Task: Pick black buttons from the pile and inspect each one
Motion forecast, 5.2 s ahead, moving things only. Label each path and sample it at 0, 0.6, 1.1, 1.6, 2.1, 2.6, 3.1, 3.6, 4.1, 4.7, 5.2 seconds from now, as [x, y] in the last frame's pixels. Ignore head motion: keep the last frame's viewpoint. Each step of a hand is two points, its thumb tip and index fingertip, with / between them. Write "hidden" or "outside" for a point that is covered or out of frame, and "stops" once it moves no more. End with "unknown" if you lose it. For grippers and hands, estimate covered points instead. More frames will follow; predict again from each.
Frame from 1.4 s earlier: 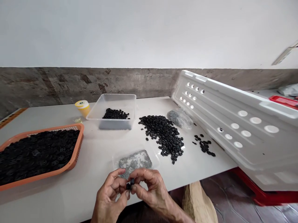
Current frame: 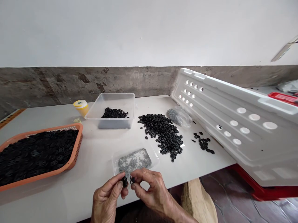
small black button piece: [133, 180] [132, 183] [131, 185] [131, 186] [132, 186] [133, 184] [134, 187] [136, 189] [134, 190] [135, 192] [136, 194]
round black button: [124, 181] [127, 183] [128, 184] [128, 185] [130, 185] [131, 184] [133, 187] [134, 191] [133, 192] [134, 193] [134, 196]
left hand: [121, 183]/[122, 173] [124, 184]/[125, 175] [125, 186]/[125, 177] [125, 186]/[126, 177] [127, 186]/[128, 176] [130, 186]/[130, 177] [132, 188]/[132, 179] [132, 189]/[129, 180] [133, 195]/[131, 183] [134, 200]/[132, 184] [134, 201]/[135, 187]
right hand: [136, 183]/[130, 178] [136, 187]/[129, 181] [133, 189]/[124, 182] [132, 190]/[124, 182] [133, 190]/[125, 186] [133, 189]/[127, 180] [136, 190]/[132, 183] [137, 196]/[130, 186] [137, 199]/[130, 185] [137, 201]/[131, 186] [138, 201]/[133, 188]

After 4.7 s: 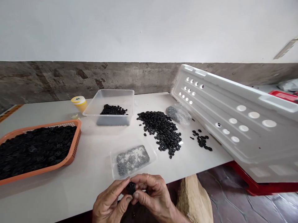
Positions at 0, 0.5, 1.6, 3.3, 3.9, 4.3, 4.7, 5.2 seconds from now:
small black button piece: hidden hidden hidden hidden [160, 149] [155, 153] [145, 158] [141, 159]
right hand: [134, 196]/[129, 181] [134, 196]/[130, 183] [134, 194]/[130, 185] [161, 149]/[163, 152] [161, 148]/[159, 147] [155, 152]/[153, 151] [147, 158]/[144, 157] [143, 159]/[142, 159]

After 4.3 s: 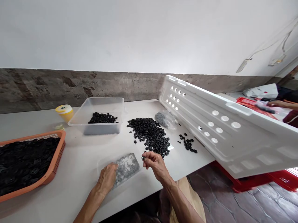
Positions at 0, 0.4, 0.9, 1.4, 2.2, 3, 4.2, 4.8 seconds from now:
small black button piece: [143, 159] [133, 165] [129, 166] [128, 169] [124, 177] [123, 175] [167, 169] [171, 168]
tiny metal spring: hidden [120, 163] [119, 162] [124, 175] [122, 181] [122, 178] hidden hidden
left hand: [113, 170]/[117, 174] [118, 164]/[119, 163] [119, 163]/[120, 163] [124, 175]/[123, 172] [121, 180]/[120, 179] [121, 177]/[121, 177] [155, 158]/[152, 156] [155, 150]/[155, 148]
right hand: [143, 158]/[142, 157] [134, 165]/[133, 164] [131, 166]/[130, 166] [130, 169]/[127, 170] [127, 176]/[125, 179] [124, 175]/[122, 180] [168, 166]/[168, 177] [171, 166]/[169, 173]

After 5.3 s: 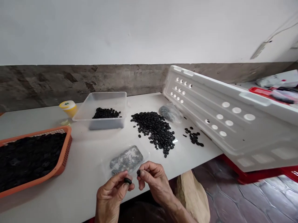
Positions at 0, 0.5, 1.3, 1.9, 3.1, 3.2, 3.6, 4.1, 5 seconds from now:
small black button piece: [139, 172] [130, 175] [132, 175] [132, 175] [127, 181] [127, 181] [126, 181] [125, 184] [126, 185]
round black button: [128, 181] [120, 181] [123, 182] [121, 185] [119, 186] [119, 186] [120, 186] [122, 186] [124, 187]
left hand: [127, 182]/[124, 173] [119, 181]/[117, 173] [122, 181]/[121, 175] [123, 186]/[123, 178] [118, 189]/[117, 179] [119, 188]/[117, 179] [123, 188]/[119, 179] [126, 189]/[121, 180] [126, 191]/[125, 177]
right hand: [140, 171]/[139, 174] [132, 172]/[127, 177] [134, 172]/[131, 177] [133, 173]/[131, 178] [127, 179]/[128, 184] [127, 178]/[128, 184] [127, 180]/[128, 186] [126, 183]/[127, 188] [129, 183]/[129, 188]

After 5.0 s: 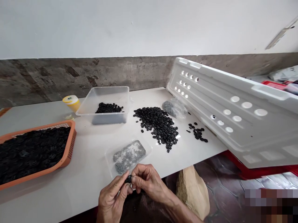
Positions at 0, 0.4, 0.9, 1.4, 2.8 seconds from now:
small black button piece: [130, 178] [130, 183] [130, 182] [130, 185] [131, 192]
round black button: [128, 180] [127, 183] [128, 183] [129, 186] [129, 193]
left hand: [130, 184]/[128, 170] [126, 181]/[126, 172] [130, 189]/[126, 176] [129, 193]/[129, 179] [129, 200]/[129, 185]
right hand: [133, 177]/[132, 181] [132, 184]/[129, 179] [132, 187]/[128, 177] [133, 191]/[128, 179] [134, 198]/[129, 189]

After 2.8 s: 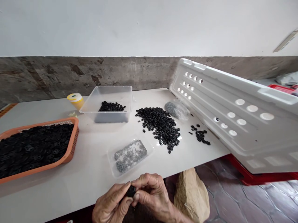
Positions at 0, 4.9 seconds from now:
right hand: [135, 196]/[130, 188] [140, 122]/[143, 120]

